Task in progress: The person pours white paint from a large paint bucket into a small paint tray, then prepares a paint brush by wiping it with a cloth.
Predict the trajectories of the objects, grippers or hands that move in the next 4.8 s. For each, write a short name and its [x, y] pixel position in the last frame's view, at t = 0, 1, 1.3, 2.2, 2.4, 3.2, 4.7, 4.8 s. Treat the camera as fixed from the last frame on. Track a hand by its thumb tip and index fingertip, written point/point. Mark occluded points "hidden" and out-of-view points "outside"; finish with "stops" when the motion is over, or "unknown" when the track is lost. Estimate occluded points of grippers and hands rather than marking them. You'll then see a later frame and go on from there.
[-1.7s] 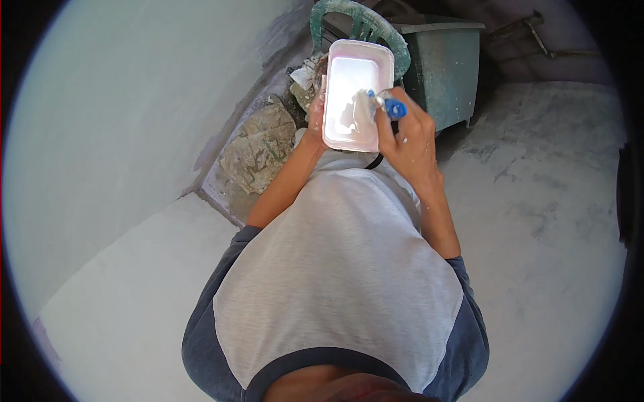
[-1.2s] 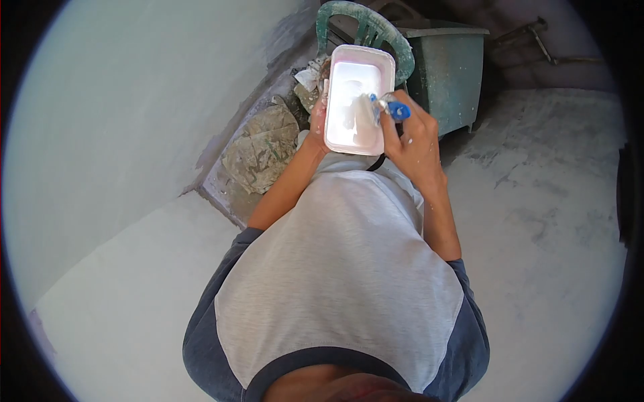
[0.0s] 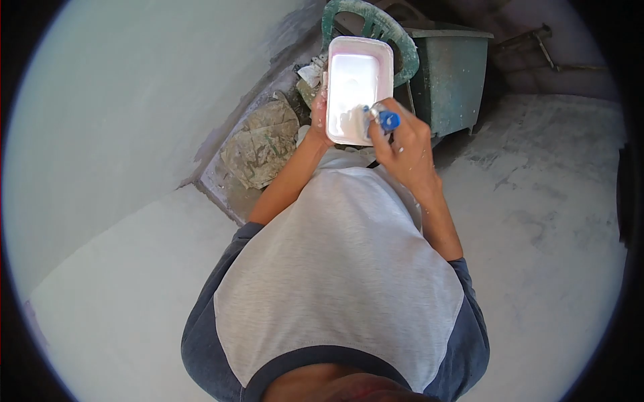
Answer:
pink rectangular paint tray: [359, 91] [369, 93] [358, 85] [362, 90] [361, 87] [372, 90] [373, 97] [373, 101]
blue-handled paint brush: [374, 117] [384, 86] [359, 108] [381, 74] [366, 95] [396, 61] [373, 93] [386, 77]
left hand: [325, 83]/[353, 73] [330, 76]/[363, 72] [324, 77]/[352, 66] [330, 73]/[363, 71] [326, 72]/[358, 69] [340, 73]/[364, 73] [340, 79]/[364, 75] [341, 84]/[368, 77]
right hand: [376, 120]/[377, 107] [383, 95]/[386, 77] [357, 117]/[356, 100] [386, 78]/[387, 66] [370, 102]/[369, 88] [396, 74]/[399, 57] [378, 103]/[376, 86] [390, 91]/[390, 73]

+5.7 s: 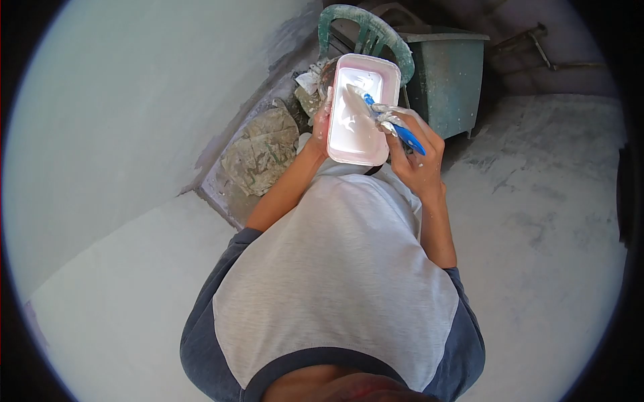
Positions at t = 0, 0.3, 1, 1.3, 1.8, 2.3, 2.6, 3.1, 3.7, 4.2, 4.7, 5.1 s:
pink rectangular paint tray: [362, 110] [366, 117] [349, 119] [343, 120] [327, 121] [291, 99] [285, 101] [244, 94] [242, 94] [253, 97] [232, 93] [238, 93]
blue-handled paint brush: [384, 119] [378, 121] [369, 137] [359, 135] [339, 131] [302, 115] [269, 115] [238, 85] [223, 89] [218, 89] [217, 92] [215, 97]
left hand: [329, 90]/[356, 89] [332, 97]/[356, 97] [303, 109]/[339, 101] [301, 109]/[332, 102] [288, 110]/[318, 105] [252, 88]/[288, 82] [252, 90]/[281, 87] [207, 89]/[238, 75] [210, 89]/[246, 78] [220, 89]/[253, 85] [202, 86]/[237, 77] [208, 87]/[241, 79]
right hand: [388, 132]/[389, 114] [383, 135]/[385, 118] [385, 141]/[379, 132] [377, 136]/[371, 126] [353, 133]/[348, 123] [322, 122]/[322, 114] [284, 116]/[285, 111] [246, 100]/[252, 91] [228, 100]/[233, 95] [223, 102]/[225, 93] [223, 109]/[224, 98] [221, 110]/[222, 100]

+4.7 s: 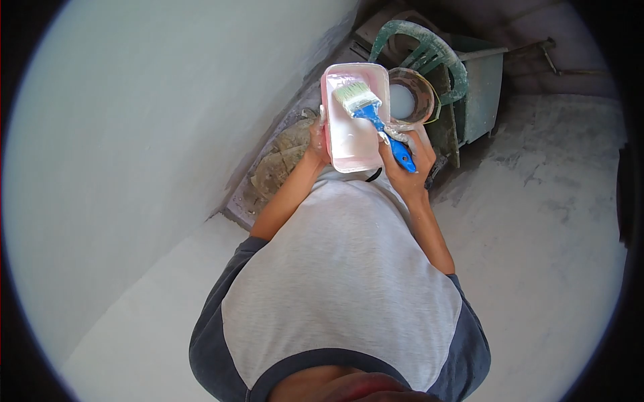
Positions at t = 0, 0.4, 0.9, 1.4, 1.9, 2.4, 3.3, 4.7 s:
blue-handled paint brush: [376, 121] [368, 125] [367, 126] [367, 120] [392, 113] [358, 116] [351, 113] [379, 109]
left hand: [318, 105]/[354, 98] [324, 106]/[354, 100] [326, 114]/[356, 114] [317, 112]/[349, 109] [315, 104]/[349, 100] [322, 103]/[350, 101] [319, 107]/[346, 97] [309, 99]/[343, 93]
right hand: [385, 140]/[391, 129] [376, 140]/[382, 129] [372, 143]/[378, 131] [372, 142]/[378, 132] [406, 129]/[410, 119] [368, 148]/[357, 126] [359, 155]/[346, 134] [386, 134]/[391, 122]

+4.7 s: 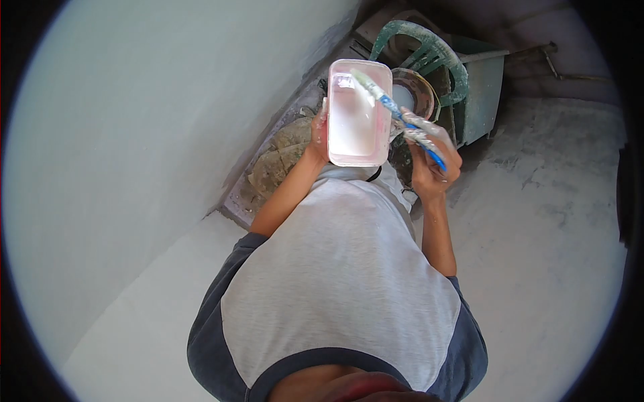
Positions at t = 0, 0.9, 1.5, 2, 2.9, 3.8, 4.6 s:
pink rectangular paint tray: [359, 113] [349, 117] [353, 96] stops
blue-handled paint brush: [397, 113] [360, 126] [360, 105] stops
crumpled paint-stained plastic rag: hidden [373, 115] [373, 115] [373, 115] [373, 115] [373, 122] [377, 135]
left hand: [324, 99]/[359, 95] [332, 118]/[333, 113] [341, 99]/[342, 100] [341, 104]/[340, 105] [373, 135]/[364, 128] [368, 135]/[360, 128] [382, 148]/[366, 141]
right hand: [406, 139]/[413, 128] [367, 132]/[368, 120] [361, 108]/[362, 106] [363, 120]/[367, 115] [378, 120]/[381, 121] [377, 120]/[379, 122] [384, 133]/[386, 132]

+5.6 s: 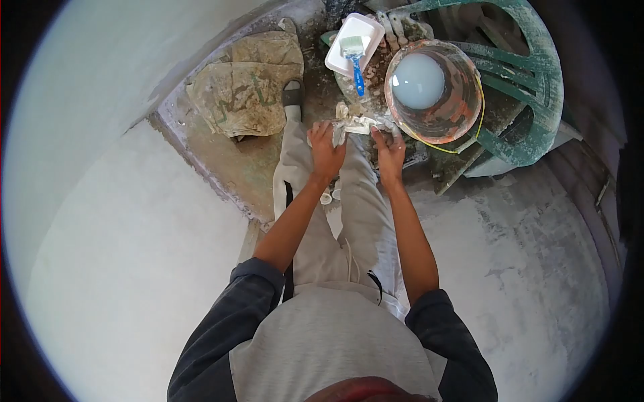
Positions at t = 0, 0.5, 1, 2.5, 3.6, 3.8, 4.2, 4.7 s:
crumpled paint-stained plastic rag: [353, 123] [351, 112] [342, 95] [337, 96] [342, 94] [342, 91] [342, 89] [345, 87]
left hand: [344, 137]/[340, 125] [337, 125]/[331, 113] [353, 114]/[336, 97] [335, 118]/[319, 106] [339, 111]/[331, 94] [341, 108]/[333, 90] [342, 102]/[336, 88] [342, 101]/[335, 88]
right hand: [374, 128]/[377, 127] [367, 112]/[368, 111] [357, 98]/[360, 95] [349, 81]/[353, 79] [352, 73]/[353, 74] [352, 72]/[354, 72] [350, 79]/[353, 79] [349, 92]/[351, 89]

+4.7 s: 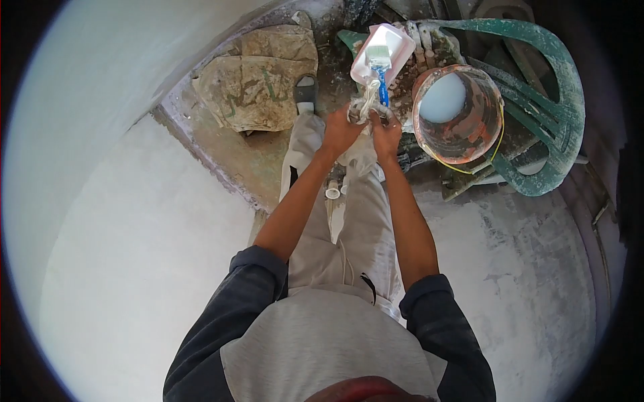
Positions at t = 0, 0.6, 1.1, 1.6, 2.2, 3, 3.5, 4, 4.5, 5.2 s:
right hand: [373, 112]/[374, 107] [372, 103]/[375, 104] [372, 101]/[376, 102] [374, 103]/[372, 104] [379, 102]/[377, 101] [380, 101]/[379, 101] [381, 95]/[386, 98] [378, 95]/[382, 96] [376, 92]/[381, 93] [375, 90]/[381, 92]

